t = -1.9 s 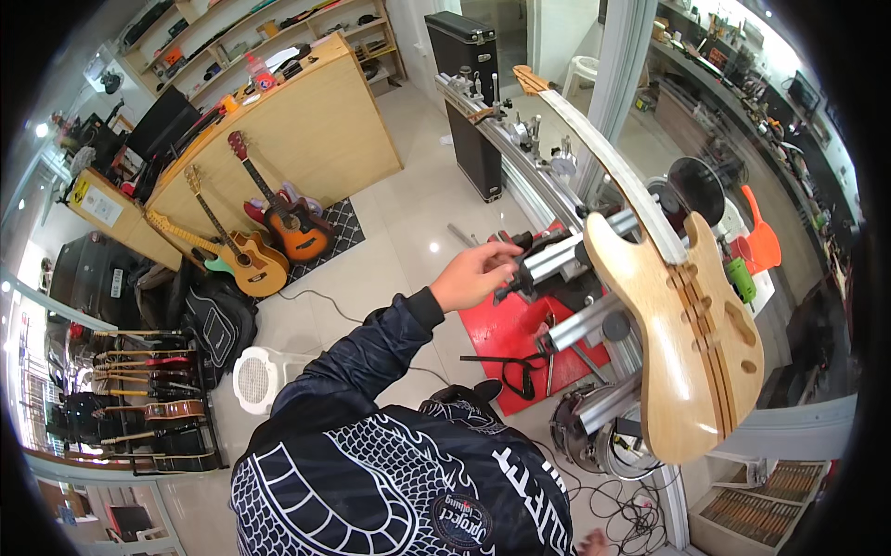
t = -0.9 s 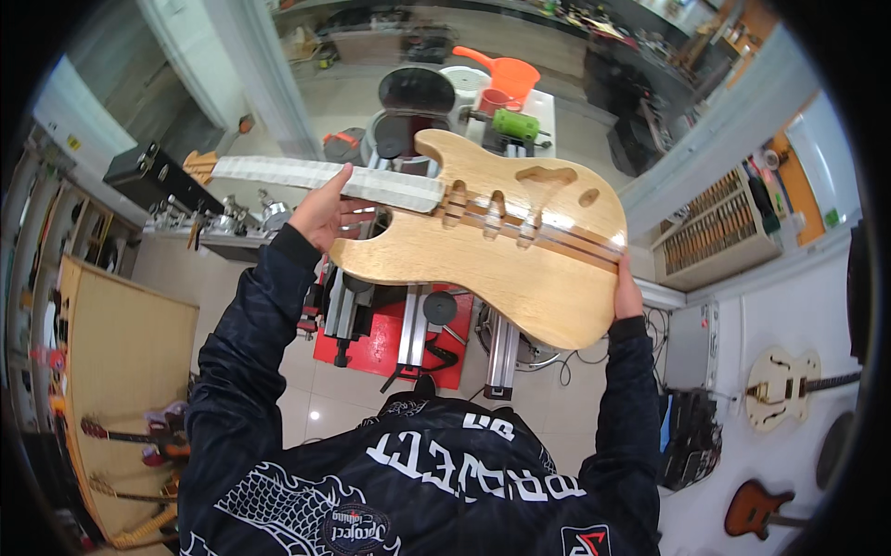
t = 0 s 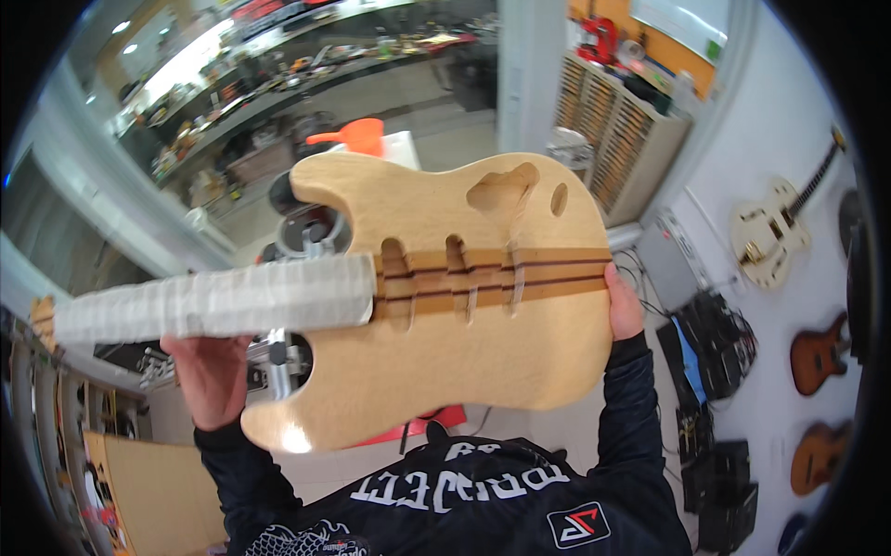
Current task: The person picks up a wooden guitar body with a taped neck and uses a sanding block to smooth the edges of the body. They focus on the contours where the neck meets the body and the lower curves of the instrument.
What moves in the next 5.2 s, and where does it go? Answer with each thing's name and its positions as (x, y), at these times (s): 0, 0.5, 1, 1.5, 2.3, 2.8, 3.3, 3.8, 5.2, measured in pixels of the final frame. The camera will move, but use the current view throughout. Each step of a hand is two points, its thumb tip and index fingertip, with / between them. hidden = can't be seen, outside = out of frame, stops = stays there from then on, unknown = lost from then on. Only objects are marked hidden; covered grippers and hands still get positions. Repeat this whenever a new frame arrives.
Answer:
wooden guitar with taped neck: (383, 288) (704, 382) (735, 357) (701, 228) (549, 89) (437, 48) (346, 66) (281, 86) (237, 117)
left hand: (160, 337)/(199, 289) (729, 367)/(711, 280) (753, 309)/(742, 291) (701, 182)/(683, 167) (520, 65)/(507, 63) (402, 43)/(390, 45) (332, 67)/(316, 74) (273, 91)/(266, 97) (216, 126)/(220, 126)
right hand: (612, 265)/(587, 267) (690, 406)/(672, 403) (718, 423)/(702, 423) (722, 317)/(707, 322) (613, 144)/(604, 154) (495, 69)/(492, 79) (376, 67)/(375, 73) (293, 84)/(291, 90) (289, 104)/(298, 106)

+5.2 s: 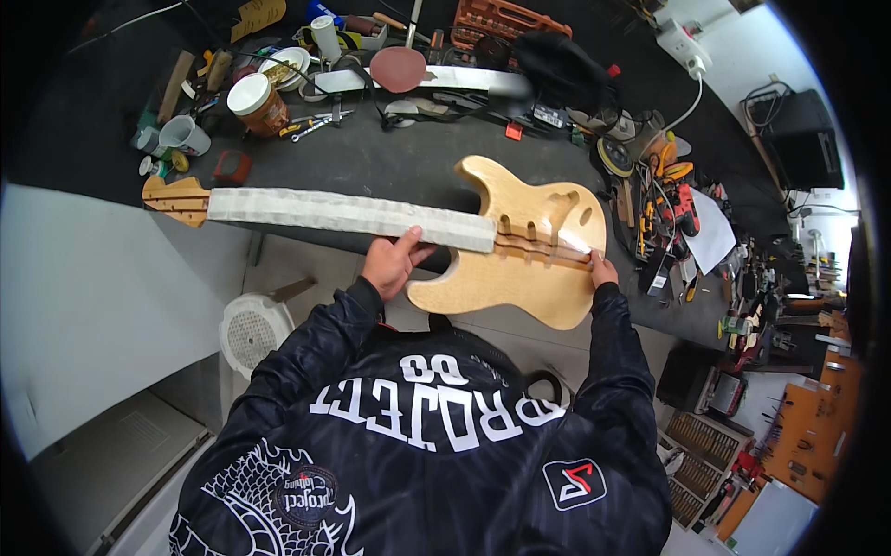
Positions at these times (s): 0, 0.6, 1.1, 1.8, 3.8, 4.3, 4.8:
wooden guitar with taped neck: (496, 235) (469, 221) (483, 216) (479, 232) hidden (472, 223) (472, 223)
left hand: (414, 228)/(426, 221) (409, 261)/(409, 261) (258, 195)/(230, 184) (301, 214)/(266, 199) (651, 376)/(646, 368) (595, 386)/(582, 378) (559, 473)/(550, 471)
right hand: (593, 251)/(597, 257) (424, 238)/(408, 189) (420, 226)/(409, 189) (397, 218)/(392, 202) (603, 447)/(604, 446) (719, 322)/(721, 327) (713, 318)/(715, 323)

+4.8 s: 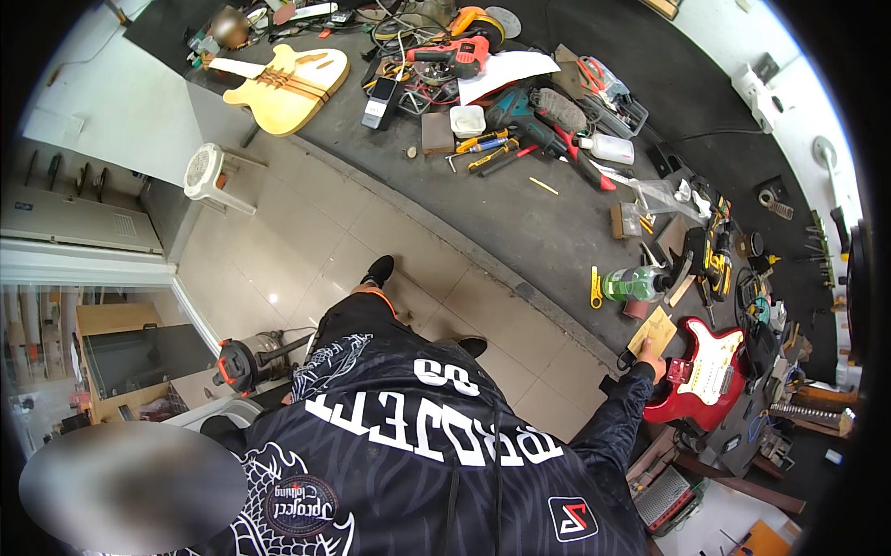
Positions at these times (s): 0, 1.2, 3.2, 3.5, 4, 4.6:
yellow sandpaper sheet with scissors: (651, 334) (357, 139) (373, 119) (364, 118) (358, 111) (380, 111)
white plastic stool: (205, 172) (205, 172) (217, 192) hidden hidden hidden
left hand: (301, 392)/(301, 387) (278, 232)/(279, 228) (241, 207)/(241, 210) (275, 178)/(277, 182) (272, 173)/(274, 173) (218, 104)/(220, 101)
right hand: (646, 338)/(653, 356) (352, 147)/(368, 154) (362, 152)/(381, 143) (358, 148)/(377, 129) (360, 131)/(370, 121) (375, 123)/(397, 116)

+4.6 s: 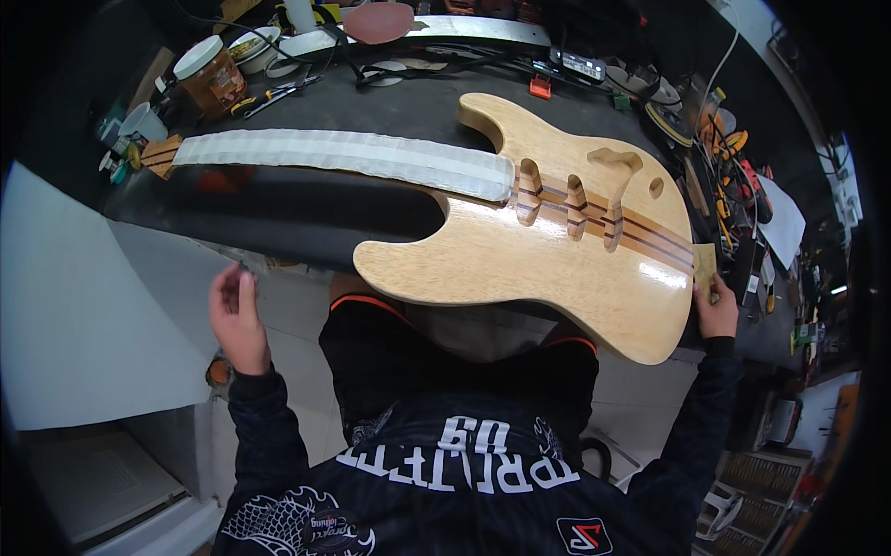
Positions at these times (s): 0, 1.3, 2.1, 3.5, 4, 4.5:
wooden guitar with taped neck: (515, 183) (516, 186) (539, 179) outside outside (585, 7)
small folded sandpaper piece: hidden (706, 365) (696, 374) (654, 315) (609, 298) (700, 393)
left hand: (242, 277)/(236, 264) (280, 142)/(319, 125) (233, 119)/(289, 94) unknown
right hand: (698, 286)/(716, 272) (693, 342)/(703, 339) (698, 355)/(705, 354) (655, 292)/(655, 289) (602, 280)/(603, 272) (695, 379)/(690, 380)

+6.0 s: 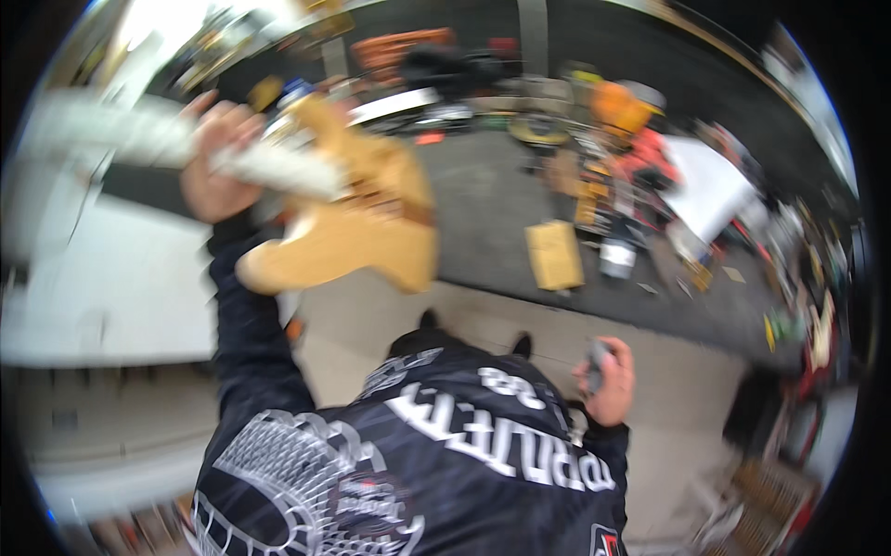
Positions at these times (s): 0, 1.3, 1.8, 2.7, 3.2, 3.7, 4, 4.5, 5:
wooden guitar with taped neck: (345, 188) (249, 176) (237, 170) (247, 167) (263, 167) (267, 167) (273, 164) (269, 168) (262, 160)
small folded sandpaper piece: (596, 366) (318, 254) (306, 247) (302, 236) (301, 235) (306, 235) (302, 230) (323, 231) (338, 204)
left hand: (185, 137)/(198, 106) (154, 208)/(165, 171) (155, 196)/(170, 155) (156, 183)/(174, 145) (156, 178)/(176, 145) (157, 179)/(177, 145) (160, 174)/(179, 143) (157, 181)/(177, 147) (162, 170)/(181, 137)
right hand: (601, 357)/(595, 341) (326, 257)/(306, 235) (326, 243)/(299, 223) (324, 238)/(297, 214) (322, 243)/(297, 211) (326, 247)/(301, 215) (324, 239)/(298, 208) (334, 238)/(309, 212) (334, 207)/(323, 199)

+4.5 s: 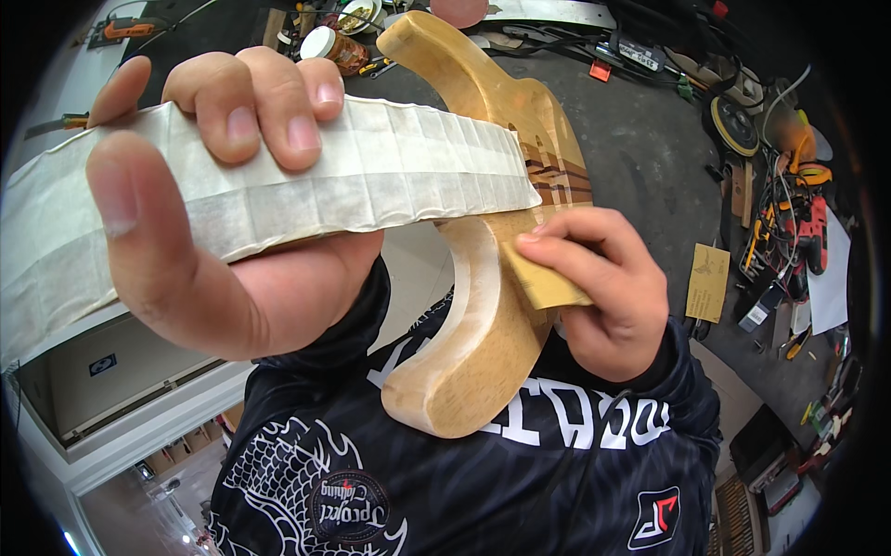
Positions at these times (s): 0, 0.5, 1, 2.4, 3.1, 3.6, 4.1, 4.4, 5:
wooden guitar with taped neck: (526, 174) (529, 159) (605, 184) (592, 150) (518, 151) (480, 133) (460, 158) (517, 248) (602, 232)
small folded sandpaper piece: (546, 272) (588, 235) (603, 267) (595, 280) (556, 223) (558, 268) (557, 305) (556, 327) (547, 309)
left hand: (90, 245)/(136, 81) (92, 203)/(149, 41) (22, 226)/(160, 7) unknown
right hand: (553, 278)/(532, 233) (585, 245)/(547, 197) (588, 291)/(588, 233) (595, 273)/(582, 228) (547, 250)/(560, 203) (619, 227)/(609, 211) (576, 245)/(567, 230) (560, 293)/(554, 278) (544, 271)/(545, 266)

